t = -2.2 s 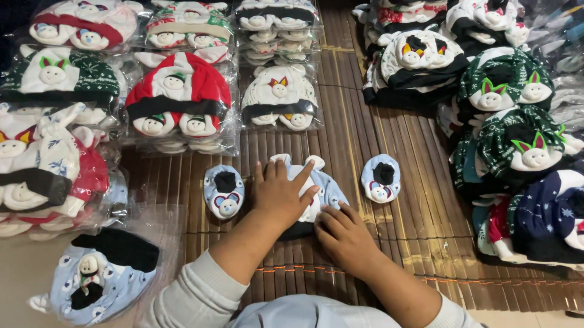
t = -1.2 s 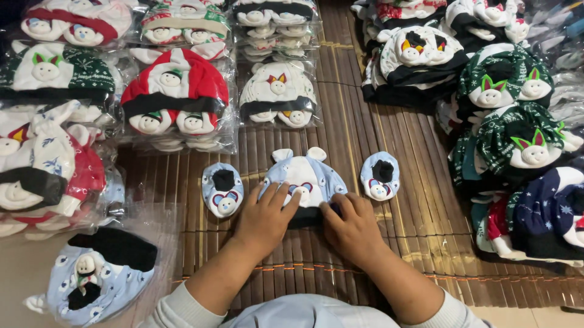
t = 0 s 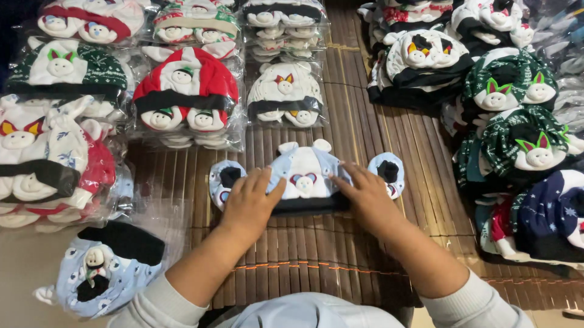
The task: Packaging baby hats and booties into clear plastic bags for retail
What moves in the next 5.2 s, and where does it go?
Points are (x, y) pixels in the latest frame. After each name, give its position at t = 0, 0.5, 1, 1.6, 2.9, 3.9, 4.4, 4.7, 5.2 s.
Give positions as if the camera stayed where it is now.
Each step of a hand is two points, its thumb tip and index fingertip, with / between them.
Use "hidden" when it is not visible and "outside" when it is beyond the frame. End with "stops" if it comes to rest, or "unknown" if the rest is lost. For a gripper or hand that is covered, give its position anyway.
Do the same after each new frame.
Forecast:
light blue bootie with bear face: (387, 175) (387, 175) (389, 174) (321, 199) (342, 207) stops
light blue bootie with bear face: (226, 184) (226, 184) (226, 184) (226, 184) (226, 184) (227, 182) (353, 158) (338, 177) (338, 177)
left hand: (267, 193)/(283, 178) (290, 206)/(302, 194) (315, 195)/(323, 187) (306, 174)/(318, 166) (314, 204)/(328, 189) (321, 219)/(326, 195) (302, 211)/(319, 195) (301, 212)/(320, 190) (301, 204)/(301, 203)
right hand: (345, 190)/(329, 175) (349, 220)/(332, 194) (380, 197)/(376, 170) (323, 223)/(307, 209) (350, 216)/(346, 205) (233, 202)/(225, 190) (358, 176)/(355, 156) (326, 210)/(326, 180) (330, 199)/(328, 181)

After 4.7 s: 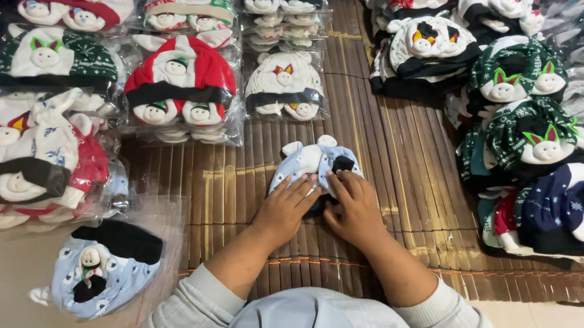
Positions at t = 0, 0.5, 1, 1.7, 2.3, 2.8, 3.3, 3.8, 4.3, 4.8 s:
light blue baby hat with white front and bear face: (315, 175) (317, 176) (323, 174) (326, 173) (318, 177) (317, 176) (319, 175) (316, 177) (306, 184) (306, 184)
light blue bootie with bear face: (339, 170) (341, 171) (381, 161) (309, 206) (302, 213) stops
left hand: (302, 207)/(321, 184) (302, 199)/(302, 198) (300, 192)/(300, 192) (296, 183)/(294, 181) (287, 200)/(292, 200) (279, 200)/(289, 196) (281, 199)/(289, 201) (282, 202)/(286, 207) (211, 250)/(206, 237) (136, 265)/(121, 248)
right hand: (328, 205)/(327, 175) (332, 194)/(330, 176) (401, 167)/(395, 162) (307, 219)/(298, 199) (301, 228)/(303, 214) (323, 227)/(309, 212) (361, 202)/(360, 193) (358, 207)/(358, 204) (348, 225)/(342, 210) (227, 264)/(224, 257)

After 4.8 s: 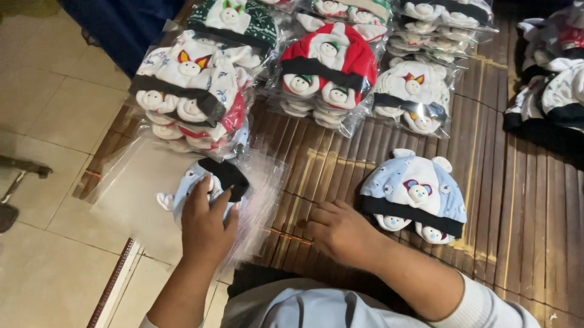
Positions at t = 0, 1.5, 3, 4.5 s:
light blue baby hat with white front and bear face: (414, 192) (414, 192) (422, 194) (455, 205)
light blue bootie with bear face: (433, 233) (433, 233) (433, 233) (452, 244)
light blue patterned hat with booties on top: (208, 191) (207, 189) (230, 202) (230, 202)
clear plastic bag: hidden (245, 203) (328, 214) (355, 198)
left hand: (237, 207)/(231, 188) (230, 200)/(233, 183) (334, 218)/(323, 186) (359, 236)/(384, 223)
right hand: (313, 236)/(312, 229) (283, 197)/(283, 196) (457, 210)/(464, 191) (464, 210)/(502, 207)

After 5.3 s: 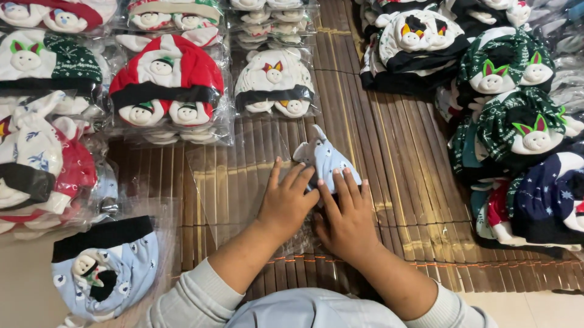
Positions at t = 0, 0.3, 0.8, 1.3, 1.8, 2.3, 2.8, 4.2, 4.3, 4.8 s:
light blue baby hat with white front and bear face: (330, 169) (329, 168) (348, 159) (398, 160) (417, 165) (402, 169) (391, 178) (345, 184) (341, 182) (334, 168)
clear plastic bag: (254, 196) (254, 198) (261, 199) (286, 176) (286, 124) (293, 93) (289, 121) (311, 149) (315, 149) (315, 151)
left hand: (314, 194)/(313, 193) (322, 193)/(317, 189) (285, 267)/(280, 221) (294, 230)/(299, 216) (248, 140)/(247, 113) (296, 133)/(317, 123) (302, 172)/(308, 163) (333, 189)/(338, 178) (337, 198)/(343, 182) (366, 225)/(376, 213)
right hand: (319, 210)/(319, 178) (323, 198)/(323, 175) (353, 191)/(367, 163) (398, 184)/(422, 161) (415, 185)/(444, 164) (402, 190)/(427, 166) (393, 204)/(410, 175) (349, 219)/(377, 190) (351, 222)/(375, 192) (349, 204)/(359, 177)

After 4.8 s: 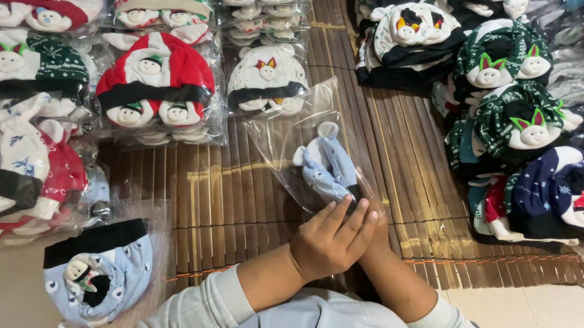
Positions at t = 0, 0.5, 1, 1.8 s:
light blue baby hat with white front and bear face: (329, 168) (312, 173) (308, 166) (310, 154)
clear plastic bag: (310, 150) (311, 164) (304, 166) (311, 163)
left hand: (364, 225)/(373, 213) (346, 222)/(355, 204) (347, 228)/(354, 206) (362, 234)/(374, 213)
right hand: (346, 204)/(355, 176) (331, 211)/(344, 181) (329, 206)/(338, 175) (332, 194)/(345, 163)

